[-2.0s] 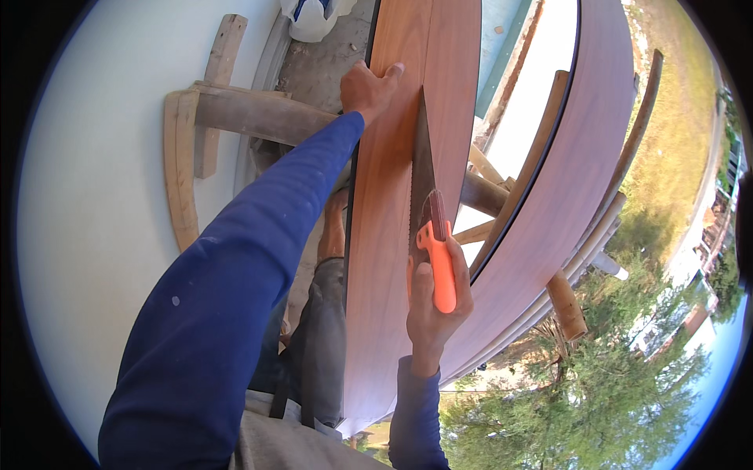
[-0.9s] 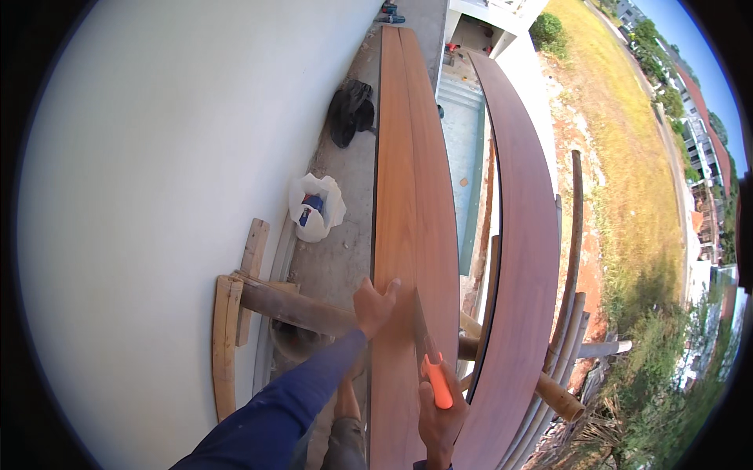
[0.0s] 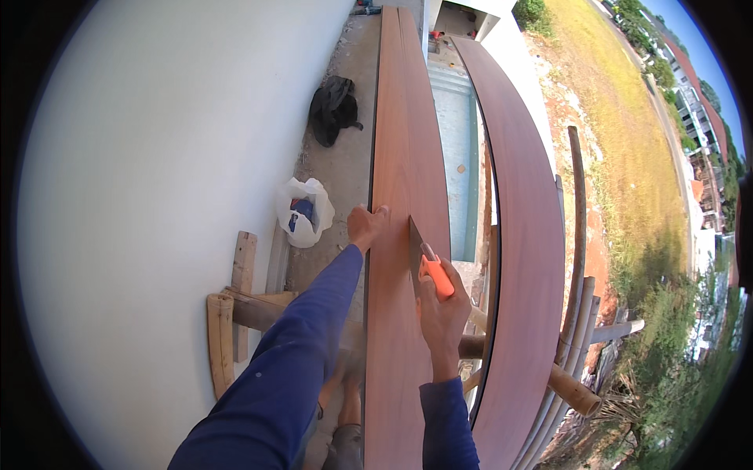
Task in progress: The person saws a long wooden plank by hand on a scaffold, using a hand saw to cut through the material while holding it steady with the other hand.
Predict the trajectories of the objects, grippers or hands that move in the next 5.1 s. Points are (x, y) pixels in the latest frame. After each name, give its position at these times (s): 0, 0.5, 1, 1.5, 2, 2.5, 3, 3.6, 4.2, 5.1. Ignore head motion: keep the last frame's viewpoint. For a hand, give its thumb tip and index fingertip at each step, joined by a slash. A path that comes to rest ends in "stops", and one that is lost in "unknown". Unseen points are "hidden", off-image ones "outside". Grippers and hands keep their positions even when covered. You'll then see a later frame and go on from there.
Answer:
hand saw with orange handle: (425, 256) (417, 292) (423, 339) (409, 282) (419, 305) (412, 272) (417, 307) (410, 311) (409, 266) (420, 307)
long reddish-brown wooden plank: (408, 211) (402, 268) (406, 285) (397, 275) (404, 278) (401, 275) (405, 278) (396, 282) (399, 280) (407, 287)
left hand: (386, 210)/(367, 215) (384, 267)/(368, 275) (385, 266)/(368, 277) (382, 248)/(365, 258) (384, 245)/(367, 256) (385, 243)/(367, 255) (386, 240)/(368, 252) (383, 278)/(362, 288) (388, 286)/(369, 295) (389, 285)/(370, 295)
right hand: (427, 282)/(438, 263) (427, 316)/(437, 296) (433, 389)/(448, 361) (421, 308)/(431, 287) (431, 347)/(443, 322) (422, 300)/(432, 282) (425, 344)/(437, 321) (418, 341)/(431, 317) (417, 278)/(422, 263) (431, 321)/(436, 304)

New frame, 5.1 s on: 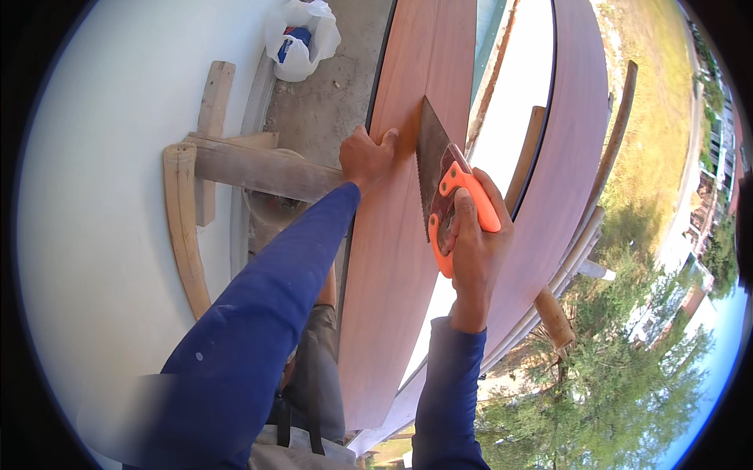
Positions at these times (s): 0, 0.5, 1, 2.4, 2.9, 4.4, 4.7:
hand saw with orange handle: (444, 170) (439, 262) (436, 156) (436, 243) (435, 137) (427, 155) (425, 242)
left hand: (393, 132)/(367, 141) (395, 129)/(366, 137) (396, 125)/(367, 133) (395, 132)/(366, 139) (393, 135)/(366, 144) (393, 116)/(365, 125) (393, 94)/(362, 100)
right hand: (456, 192)/(464, 171) (454, 344)/(475, 308) (443, 175)/(450, 153) (442, 319)/(469, 283) (442, 159)/(453, 136) (428, 194)/(448, 168) (423, 339)/(455, 306)

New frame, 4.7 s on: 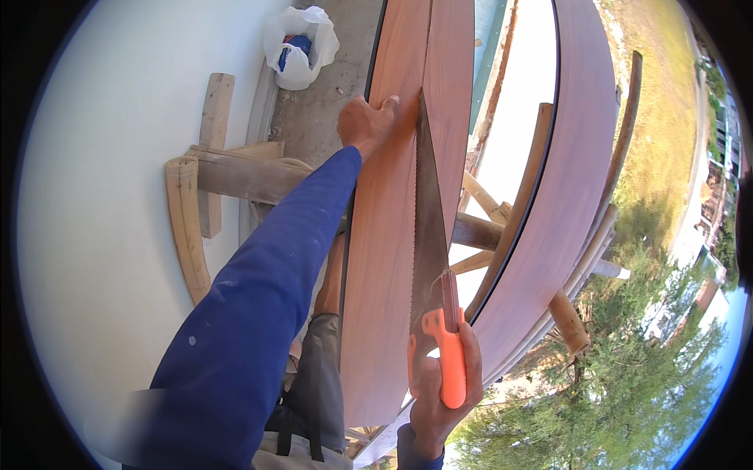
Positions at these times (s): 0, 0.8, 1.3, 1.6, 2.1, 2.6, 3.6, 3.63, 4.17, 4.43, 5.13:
hand saw with orange handle: (432, 253) (427, 92) (419, 168) (420, 215) (417, 138) (418, 239) (407, 150) (407, 147) (407, 278) (407, 277) (413, 145)
long reddish-brown wooden plank: (414, 141) (409, 122) (411, 116) (409, 123) (410, 119) (406, 130) (406, 126) (404, 126) (406, 135) (404, 136) (403, 142)
left hand: (396, 98)/(365, 106) (392, 117)/(361, 125) (387, 124)/(360, 135) (386, 126)/(360, 137) (388, 124)/(360, 135) (386, 122)/(359, 134) (386, 132)/(353, 133) (386, 133)/(353, 134) (386, 123)/(351, 122) (385, 119)/(353, 119) (385, 141)/(349, 137)
right hand: (431, 353)/(464, 318) (426, 113)/(442, 91) (421, 221)/(446, 188) (423, 300)/(453, 266) (421, 166)/(436, 137) (421, 322)/(448, 291) (406, 168)/(423, 144) (407, 162)/(420, 141) (407, 377)/(443, 345) (403, 372)/(435, 344) (411, 162)/(427, 141)

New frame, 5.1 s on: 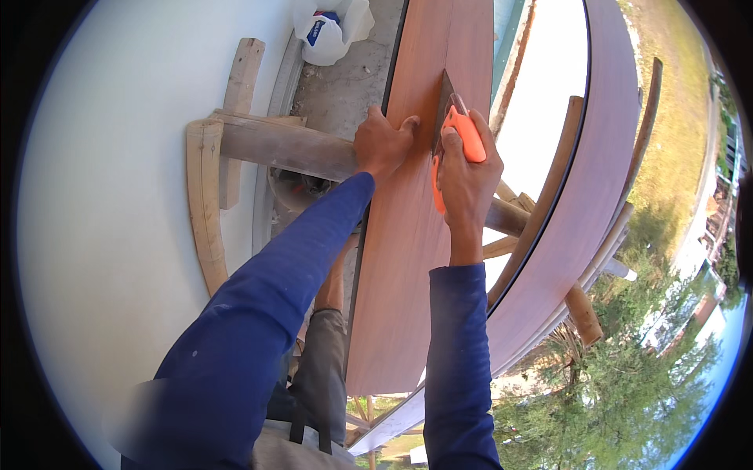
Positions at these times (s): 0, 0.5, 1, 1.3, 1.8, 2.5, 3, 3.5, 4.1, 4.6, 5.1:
hand saw with orange handle: (451, 120) (440, 271) (447, 148) (435, 113) (439, 165) (428, 152) (428, 184) (427, 217) (416, 119) (415, 95) (425, 101)
long reddish-brown wooden plank: (433, 120) (430, 115) (429, 117) (420, 108) (430, 90) (422, 99) (416, 97) (421, 100) (414, 82) (422, 21) (423, 69)
left hand: (416, 118)/(377, 112) (411, 106)/(376, 103) (413, 94)/(375, 91) (404, 67)/(367, 71) (410, 76)/(374, 77) (403, 77)/(367, 77) (398, 90)/(362, 90) (401, 89)/(365, 91) (369, 212)/(345, 195) (363, 193)/(357, 185) (372, 194)/(355, 195)
right hand: (449, 136)/(464, 118) (444, 364)/(476, 326) (452, 178)/(465, 149) (431, 146)/(448, 116) (445, 219)/(466, 184) (426, 184)/(442, 156) (434, 239)/(457, 204) (425, 291)/(449, 255) (415, 146)/(426, 119) (407, 115)/(428, 93) (417, 118)/(435, 92)

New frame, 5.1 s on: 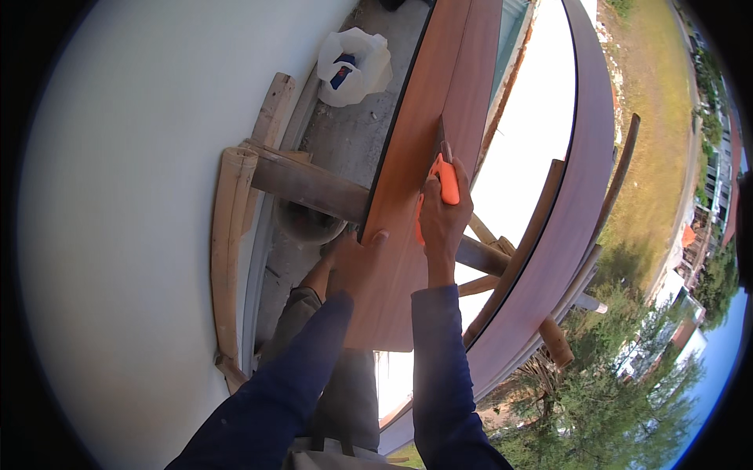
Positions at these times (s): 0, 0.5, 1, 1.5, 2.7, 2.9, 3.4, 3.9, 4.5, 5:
hand saw with orange handle: (441, 164) (441, 153) (437, 134) (453, 128) (430, 175) (430, 155) (438, 158) (432, 265) (421, 214) (433, 199)
long reddish-brown wooden plank: (437, 129) (436, 119) (431, 112) (444, 118) (421, 132) (421, 131) (430, 132) (422, 138) (417, 141) (422, 146)
left hand: (382, 235)/(364, 234) (387, 227)/(362, 227) (389, 166)/(361, 161) (398, 163)/(374, 168) (398, 152)/(373, 159) (400, 151)/(375, 161) (405, 157)/(379, 164) (400, 156)/(374, 160) (394, 157)/(365, 150) (375, 255)/(354, 249)
right hand: (434, 178)/(450, 157) (438, 169)/(453, 149) (431, 146)/(444, 133) (446, 138)/(457, 131) (437, 202)/(452, 178) (433, 168)/(441, 153) (448, 155)/(446, 150) (444, 350)/(468, 315) (420, 242)/(437, 217) (434, 201)/(438, 186)

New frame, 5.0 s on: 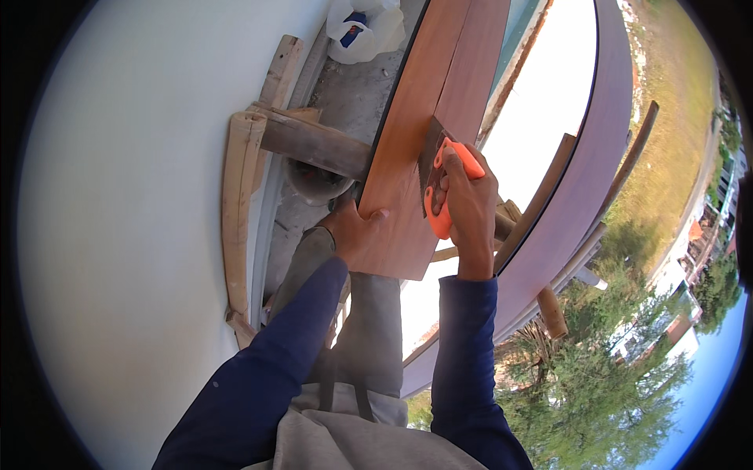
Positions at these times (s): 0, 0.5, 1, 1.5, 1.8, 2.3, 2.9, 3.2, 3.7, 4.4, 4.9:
hand saw with orange handle: (441, 164) (411, 276) (429, 186) (392, 307) (403, 244) (400, 284) (371, 350) (363, 377) (367, 336) (373, 321) (359, 385)
long reddish-brown wooden plank: (433, 108) (432, 112) (437, 119) (426, 117) (424, 126) (427, 123) (409, 165) (402, 182) (401, 184) (407, 199) (402, 196)
left hand: (383, 213)/(362, 206) (386, 205)/(367, 197) (390, 202)/(373, 195) (387, 195)/(368, 191) (387, 196)/(368, 190) (384, 192)/(365, 185) (358, 250)/(343, 240) (355, 260)/(340, 246) (356, 259)/(340, 248) (361, 277)/(342, 263) (360, 258)/(340, 240)
right hand: (442, 168)/(448, 151) (399, 347)/(426, 322) (420, 217)/(444, 197) (383, 363)/(408, 345) (395, 284)/(417, 264) (384, 336)/(410, 314) (353, 408)/(380, 394) (349, 432)/(371, 417) (360, 368)/(379, 349) (370, 330)/(379, 313) (355, 426)/(376, 411)

